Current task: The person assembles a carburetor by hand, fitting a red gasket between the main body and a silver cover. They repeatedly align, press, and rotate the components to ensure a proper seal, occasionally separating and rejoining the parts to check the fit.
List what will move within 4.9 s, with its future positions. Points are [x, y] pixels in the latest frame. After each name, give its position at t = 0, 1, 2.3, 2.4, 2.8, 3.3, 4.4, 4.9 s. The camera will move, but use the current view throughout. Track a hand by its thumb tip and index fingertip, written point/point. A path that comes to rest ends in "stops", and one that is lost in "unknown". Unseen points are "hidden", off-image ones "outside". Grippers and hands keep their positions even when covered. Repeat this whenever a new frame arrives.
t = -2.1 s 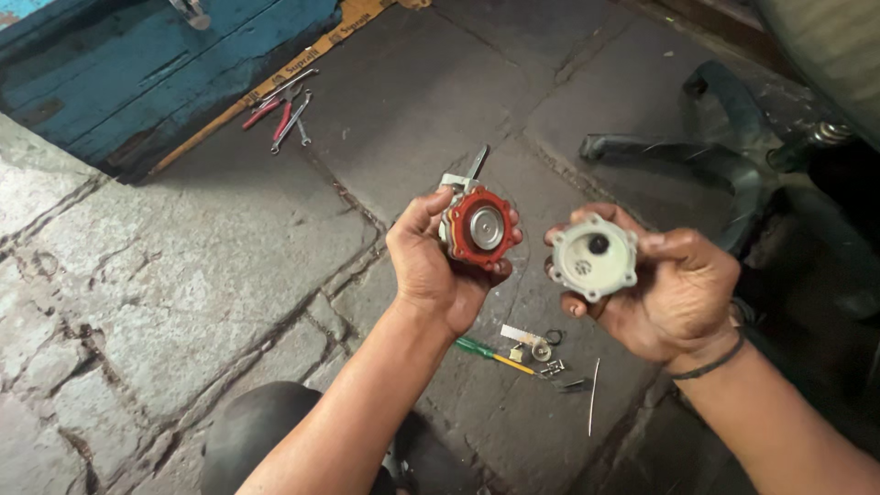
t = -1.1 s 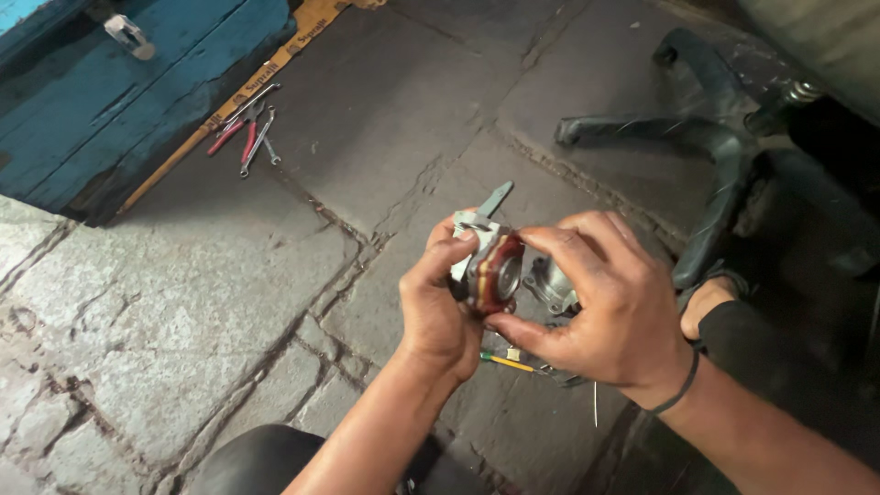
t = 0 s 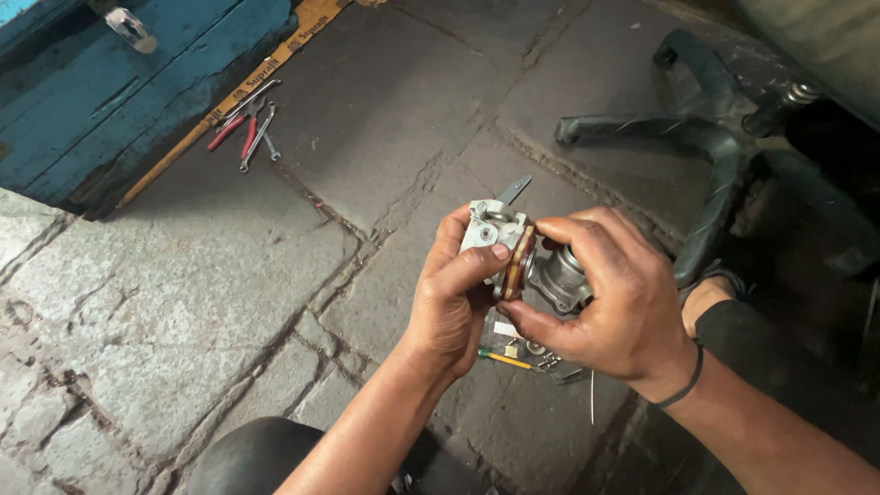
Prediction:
carburetor body with red gasket and lever: [499, 250] [500, 253] [459, 259] [456, 260] [450, 251] [468, 266] [485, 275] [491, 274]
silver carburetor cover: [561, 278] [556, 281] [634, 275] [628, 276] [619, 261] [583, 303] [596, 310] [594, 304]
left hand: [496, 251]/[495, 208] [494, 222]/[498, 213] [420, 202]/[492, 201] [415, 202]/[488, 199] [409, 196]/[480, 196] [434, 223]/[499, 210] [454, 236]/[515, 217] [458, 234]/[510, 214]
right hand: [506, 303]/[540, 228] [509, 303]/[540, 228] [663, 218]/[609, 225] [656, 225]/[605, 232] [660, 230]/[607, 232] [586, 276]/[538, 251] [599, 262]/[532, 254] [600, 260]/[532, 250]

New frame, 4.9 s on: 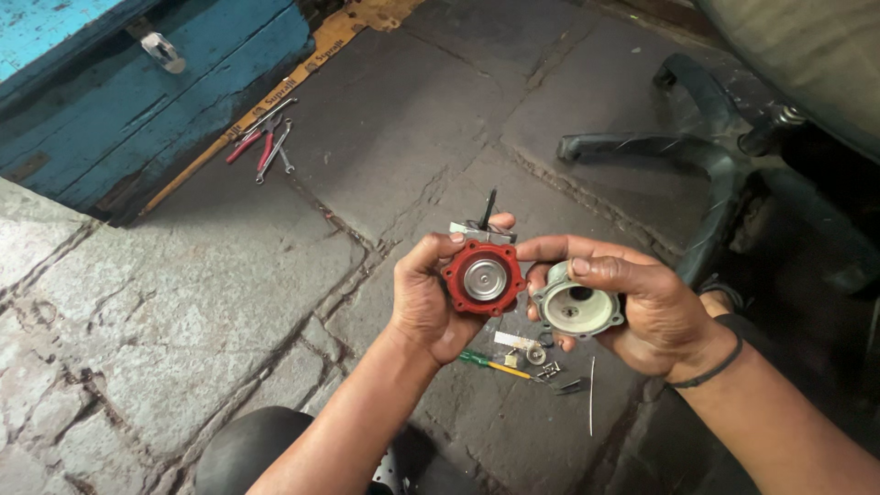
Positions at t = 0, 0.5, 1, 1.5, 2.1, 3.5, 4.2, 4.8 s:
carburetor body with red gasket and lever: [484, 275] [485, 276] [483, 267] [484, 266] [484, 266] [481, 254] [476, 249] [481, 235]
silver carburetor cover: [577, 302] [576, 300] [569, 293] [567, 293] [566, 290] [555, 251] [527, 261] [521, 263]
left hand: [454, 237]/[503, 220] [457, 236]/[505, 221] [454, 234]/[494, 219] [452, 233]/[496, 216] [451, 235]/[497, 216] [445, 237]/[484, 208] [448, 241]/[481, 197] [473, 242]/[476, 191]
right hand: [582, 261]/[522, 253] [574, 261]/[525, 254] [551, 295]/[519, 247] [547, 299]/[520, 244] [549, 303]/[521, 242] [559, 291]/[561, 202] [536, 302]/[544, 226] [524, 301]/[538, 243]

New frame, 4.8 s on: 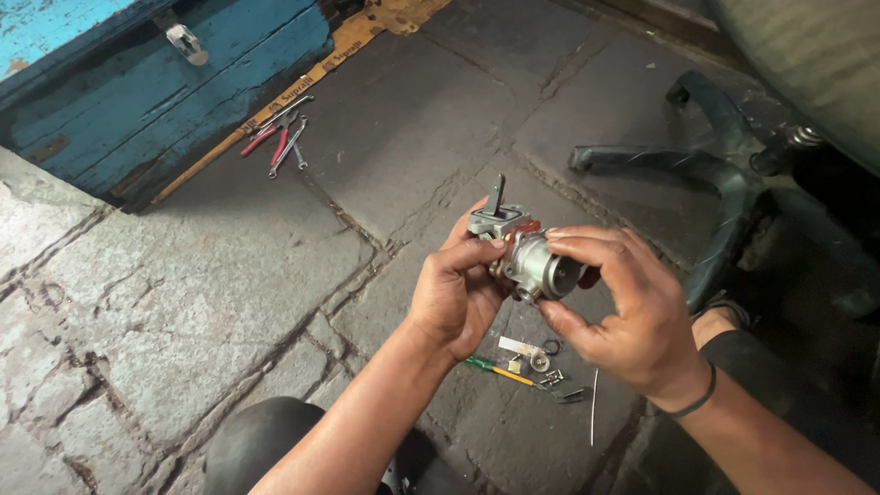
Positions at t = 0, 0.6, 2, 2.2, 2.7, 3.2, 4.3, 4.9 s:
carburetor body with red gasket and lever: [500, 239] [500, 235] [473, 224] [486, 221] [530, 216] [571, 235] [516, 247] [465, 232]
silver carburetor cover: [543, 267] [537, 265] [510, 269] [522, 263] [532, 269] [558, 287] [552, 272] [569, 241]
left hand: [494, 245]/[497, 196] [511, 252]/[501, 193] [479, 276]/[475, 179] [499, 271]/[478, 173] [505, 232]/[514, 182] [547, 259]/[565, 223] [523, 238]/[496, 204] [446, 209]/[472, 210]
right hand: [544, 305]/[562, 248] [547, 304]/[550, 254] [499, 308]/[537, 255] [510, 301]/[535, 247] [554, 273]/[520, 243] [584, 275]/[528, 249] [569, 275]/[526, 248] [583, 267]/[556, 217]

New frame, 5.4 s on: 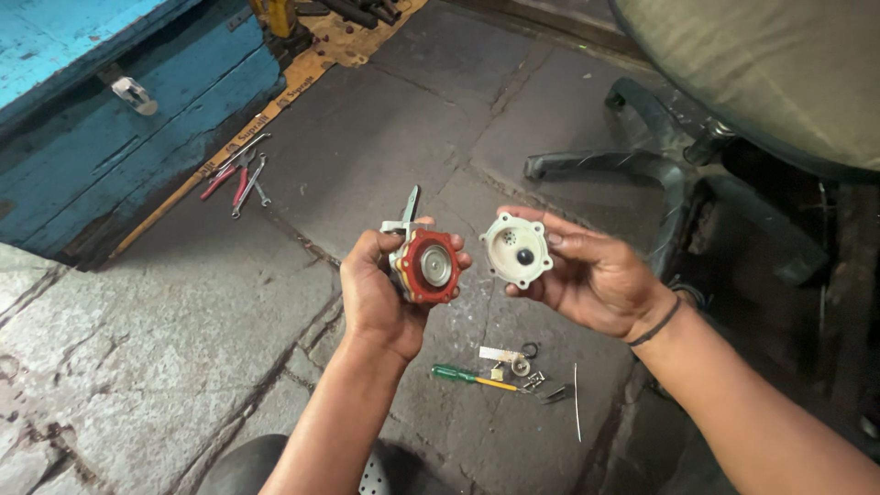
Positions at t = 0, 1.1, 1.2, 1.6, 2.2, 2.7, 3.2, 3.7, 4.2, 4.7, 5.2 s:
carburetor body with red gasket and lever: [424, 264] [443, 256] [448, 256] [449, 257] [448, 249] [442, 250] [414, 247] [461, 271] [497, 221] [498, 214] [473, 227]
silver carburetor cover: [517, 250] [501, 250] [498, 251] [494, 250] [498, 249] [494, 257] [460, 252] [497, 277] [508, 271] [505, 269] [487, 276]
left hand: [393, 236]/[430, 220] [430, 237]/[431, 215] [432, 237]/[429, 215] [439, 244]/[430, 219] [471, 253]/[437, 216] [473, 264]/[446, 223] [443, 248]/[421, 229] [467, 236]/[468, 252] [464, 223]/[450, 217] [479, 224]/[445, 191] [445, 186]/[435, 186]
right hand: [557, 240]/[505, 213] [523, 257]/[504, 219] [517, 262]/[502, 221] [504, 270]/[500, 225] [502, 272]/[506, 227] [501, 287]/[509, 233] [498, 294]/[506, 230] [464, 306]/[479, 242] [526, 238]/[484, 233] [527, 235]/[487, 237] [530, 266]/[460, 243]

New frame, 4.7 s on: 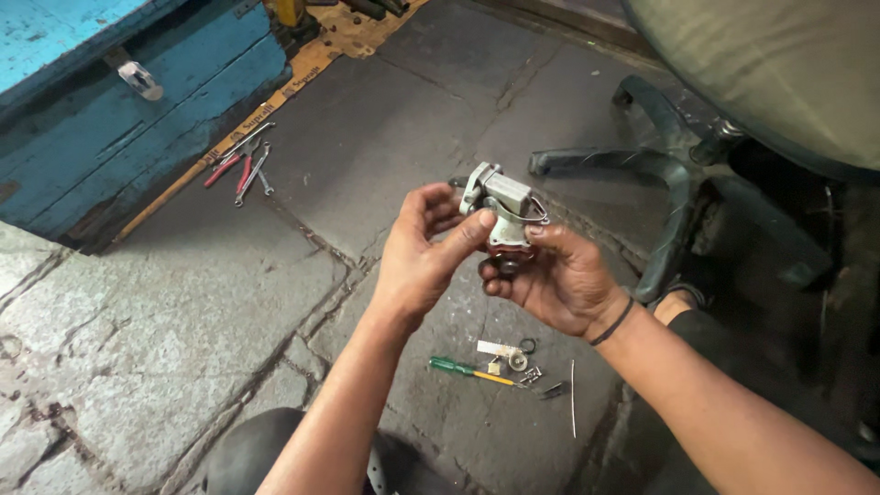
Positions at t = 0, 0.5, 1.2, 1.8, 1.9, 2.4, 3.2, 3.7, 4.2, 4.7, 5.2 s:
carburetor body with red gasket and lever: [505, 208] [480, 220] [467, 211] [469, 210] [470, 210] [473, 212] [471, 202] [505, 204] [518, 203] [504, 215] [494, 233]
silver carburetor cover: [510, 263] [493, 269] [479, 263] [480, 266] [481, 266] [485, 265] [493, 258] [511, 261] [521, 258] [519, 258] [539, 242]
left hand: [486, 217]/[452, 185] [453, 179]/[441, 179] [424, 164]/[434, 170] [423, 166]/[438, 173] [424, 165]/[439, 172] [433, 171]/[436, 173] [477, 195]/[425, 172] [463, 199]/[462, 169] [475, 206]/[455, 163] [454, 206]/[459, 186] [477, 256]/[449, 227]
right hand: [533, 229]/[493, 230] [536, 258]/[466, 236] [525, 224]/[463, 230] [516, 215]/[447, 232] [512, 216]/[445, 233] [513, 217]/[450, 234] [519, 216]/[466, 233] [523, 221]/[484, 238] [532, 222]/[490, 238] [535, 211]/[490, 245] [542, 194]/[516, 243]

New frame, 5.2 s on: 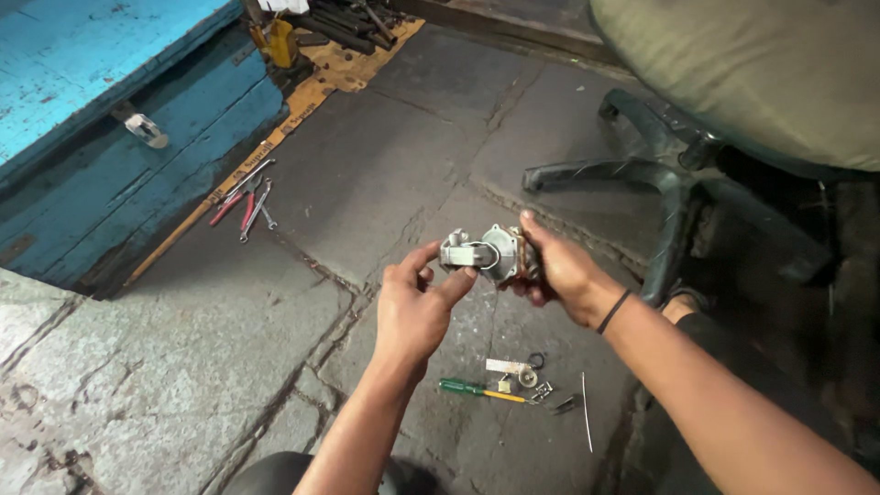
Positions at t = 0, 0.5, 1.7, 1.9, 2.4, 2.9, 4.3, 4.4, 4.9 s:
carburetor body with red gasket and lever: [483, 254] [484, 280] [475, 267] [474, 270] [477, 269] [477, 266] [455, 258] [445, 253] [440, 250]
silver carburetor cover: [528, 260] [508, 252] [479, 231] [476, 234] [478, 231] [481, 229] [452, 218] [440, 213] [433, 216]
left hand: [466, 279]/[439, 251] [449, 251]/[496, 260] [435, 228]/[488, 235] [435, 227]/[493, 236] [436, 224]/[496, 225] [438, 223]/[494, 229] [409, 214]/[466, 218] [395, 210]/[454, 211] [382, 210]/[450, 203]
right hand: [528, 213]/[506, 262] [495, 238]/[512, 224] [487, 262]/[483, 193] [495, 265]/[479, 183] [493, 279]/[468, 190] [490, 261]/[479, 186] [661, 137]/[602, 131] [690, 132]/[630, 132] [552, 341]/[519, 323]

